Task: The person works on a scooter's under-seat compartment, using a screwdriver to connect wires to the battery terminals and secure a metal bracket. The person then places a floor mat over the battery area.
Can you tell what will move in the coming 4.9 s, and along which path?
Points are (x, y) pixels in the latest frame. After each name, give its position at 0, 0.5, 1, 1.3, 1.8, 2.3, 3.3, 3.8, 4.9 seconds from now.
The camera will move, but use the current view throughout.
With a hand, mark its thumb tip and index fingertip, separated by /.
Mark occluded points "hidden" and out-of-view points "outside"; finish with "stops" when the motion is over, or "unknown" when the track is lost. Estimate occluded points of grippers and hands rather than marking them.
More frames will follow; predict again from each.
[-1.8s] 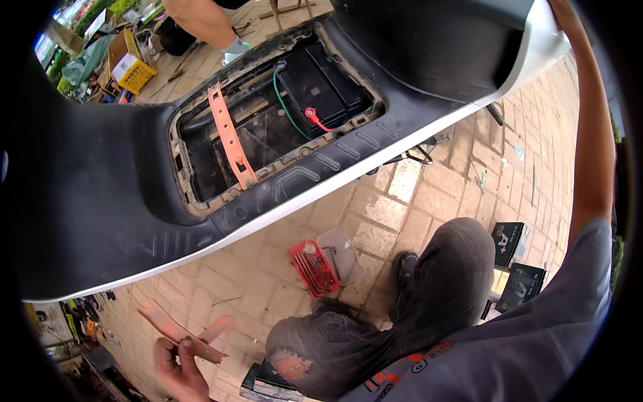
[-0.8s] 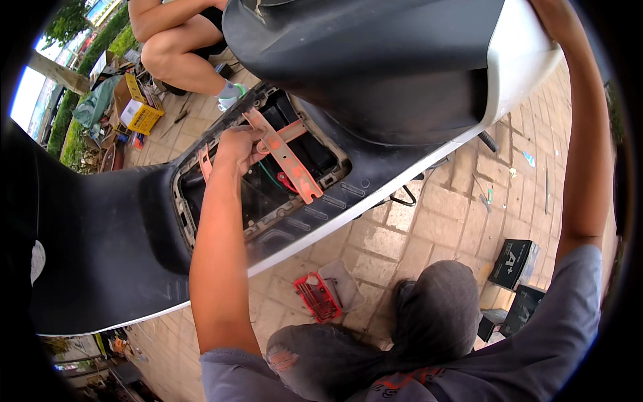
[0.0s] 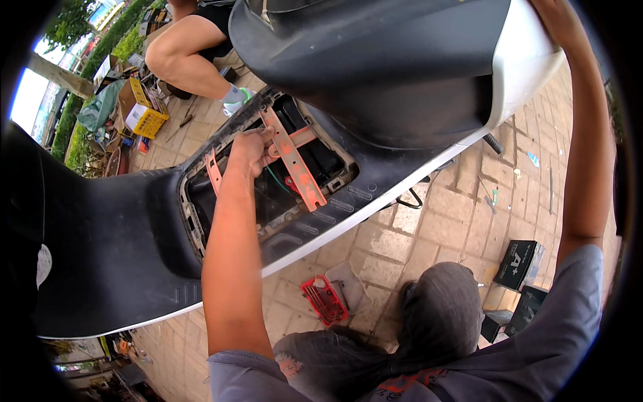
orange cross-shaped metal bracket: (288, 152) (292, 152) (290, 147) (292, 142) (291, 145) (289, 143) (299, 140) (297, 141) (293, 141)
left hand: (271, 123)/(278, 130) (270, 120)/(272, 134) (279, 136)/(272, 124) (280, 138)/(275, 121) (283, 139)/(276, 126) (277, 131)/(260, 122) (279, 115)/(274, 109) (279, 114)/(275, 109) (277, 116)/(275, 114)
right hand: outside outside (318, 196)/(313, 156) (312, 182)/(309, 160) (308, 183)/(310, 171) (302, 176)/(299, 157) stops

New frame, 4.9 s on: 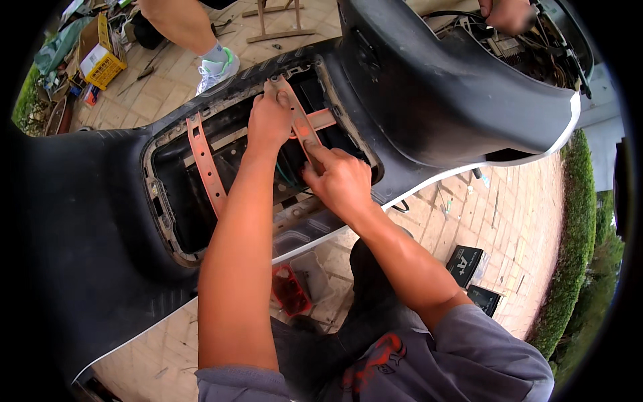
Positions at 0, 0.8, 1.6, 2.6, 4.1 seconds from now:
left hand: (282, 91)/(274, 88) (302, 137)/(273, 105) (301, 214)/(289, 190) (274, 285)/(270, 281) (300, 271)/(300, 267)
right hand: (310, 166)/(310, 148) (336, 173)/(326, 169) (343, 248)/(336, 244) (355, 199)/(352, 190) (329, 191)/(338, 178)

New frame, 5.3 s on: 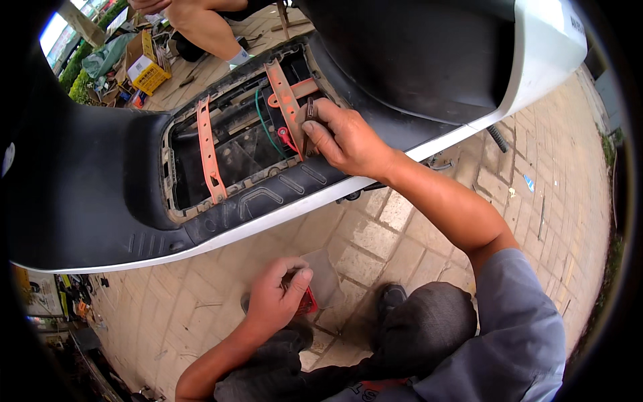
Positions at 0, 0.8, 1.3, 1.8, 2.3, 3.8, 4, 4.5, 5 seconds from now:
L-shaped metal hex key: (306, 126) (332, 113) (302, 115) (298, 119) hidden (299, 128) (294, 126) hidden hidden
left hand: (306, 271)/(302, 266) (280, 112)/(288, 111) (281, 83)/(293, 88) (238, 84)/(251, 83) (240, 92)/(248, 91) (253, 96)/(264, 96) (253, 97)/(265, 96) (305, 121)/(305, 108) (299, 120)/(290, 119)
right hand: (308, 124)/(308, 122) (319, 114)/(318, 120) (299, 134)/(306, 126) (296, 144)/(302, 141) (286, 142)/(295, 136) (296, 147)/(305, 140) (296, 149)/(304, 143) (290, 147)/(297, 141) (290, 147)/(296, 144)

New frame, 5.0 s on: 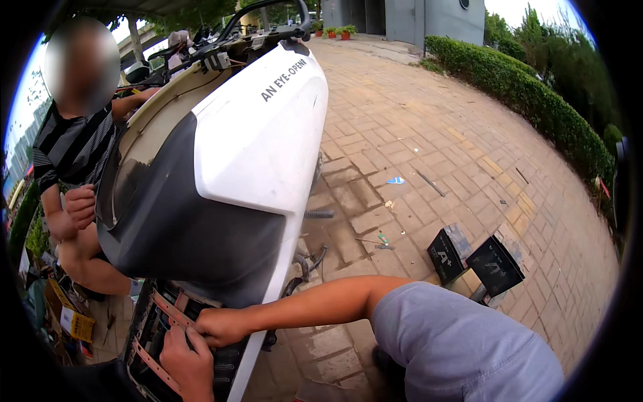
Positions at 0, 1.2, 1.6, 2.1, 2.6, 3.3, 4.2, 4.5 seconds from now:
L-shaped metal hex key: hidden hidden hidden hidden (172, 327) (224, 331) (230, 325) (240, 344)
left hand: (190, 330)/(186, 332) (195, 340)/(193, 343) (190, 346)/(187, 336) (169, 334)/(195, 333) (151, 336)/(162, 328) (216, 342)/(215, 334) (218, 342)/(216, 338) (197, 345)/(197, 339)
right hand: (202, 347)/(205, 342) (206, 350)/(201, 347) (209, 348)/(203, 345) (212, 344)/(206, 342) (195, 331)/(191, 330) (242, 326)/(230, 323) (254, 308)/(237, 307) (279, 351)/(254, 350)

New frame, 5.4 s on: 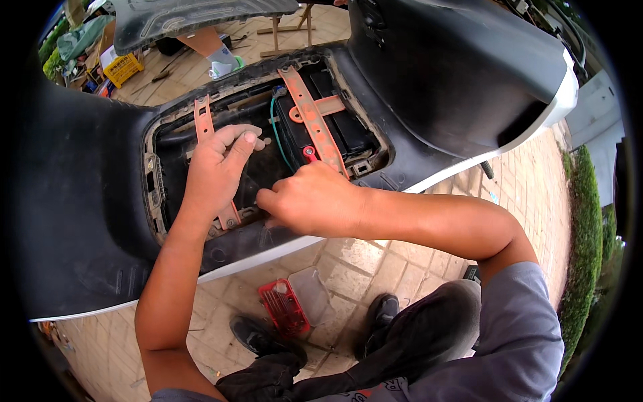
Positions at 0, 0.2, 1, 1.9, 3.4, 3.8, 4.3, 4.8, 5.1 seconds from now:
L-shaped metal hex key: hidden hidden (267, 53) (268, 46) (290, 33) (287, 47) (294, 46) (295, 46) (290, 44)
left hand: (253, 134)/(257, 134) (266, 130)/(269, 132) (269, 58)/(268, 72) (272, 21)/(266, 25) (290, 36)/(289, 32) (293, 45)/(294, 40) (302, 47)/(301, 45) stops
right hand: (277, 222)/(284, 205) (268, 201)/(276, 182) (347, 161)/(354, 160) (344, 165)/(354, 165) (306, 47)/(308, 46) (293, 37)/(297, 34) (289, 24)/(305, 29) (287, 29)/(310, 30) (280, 36)/(296, 32)

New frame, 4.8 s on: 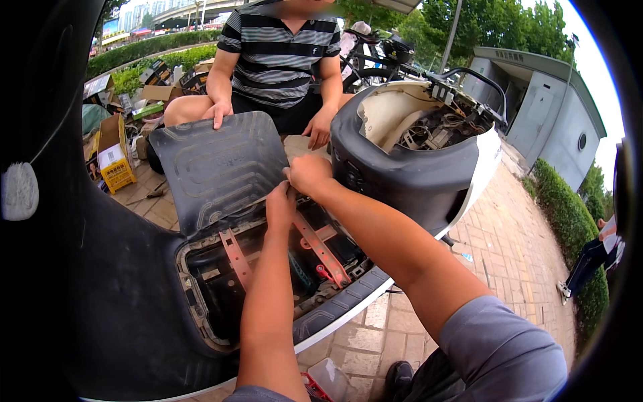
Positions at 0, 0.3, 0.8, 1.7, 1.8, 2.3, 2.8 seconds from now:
right hand: (283, 174)/(299, 173) (280, 182)/(289, 175) (289, 175)/(296, 171) (286, 176)/(294, 173) (286, 181)/(293, 172) (293, 181)/(298, 178) (298, 180)/(300, 177)

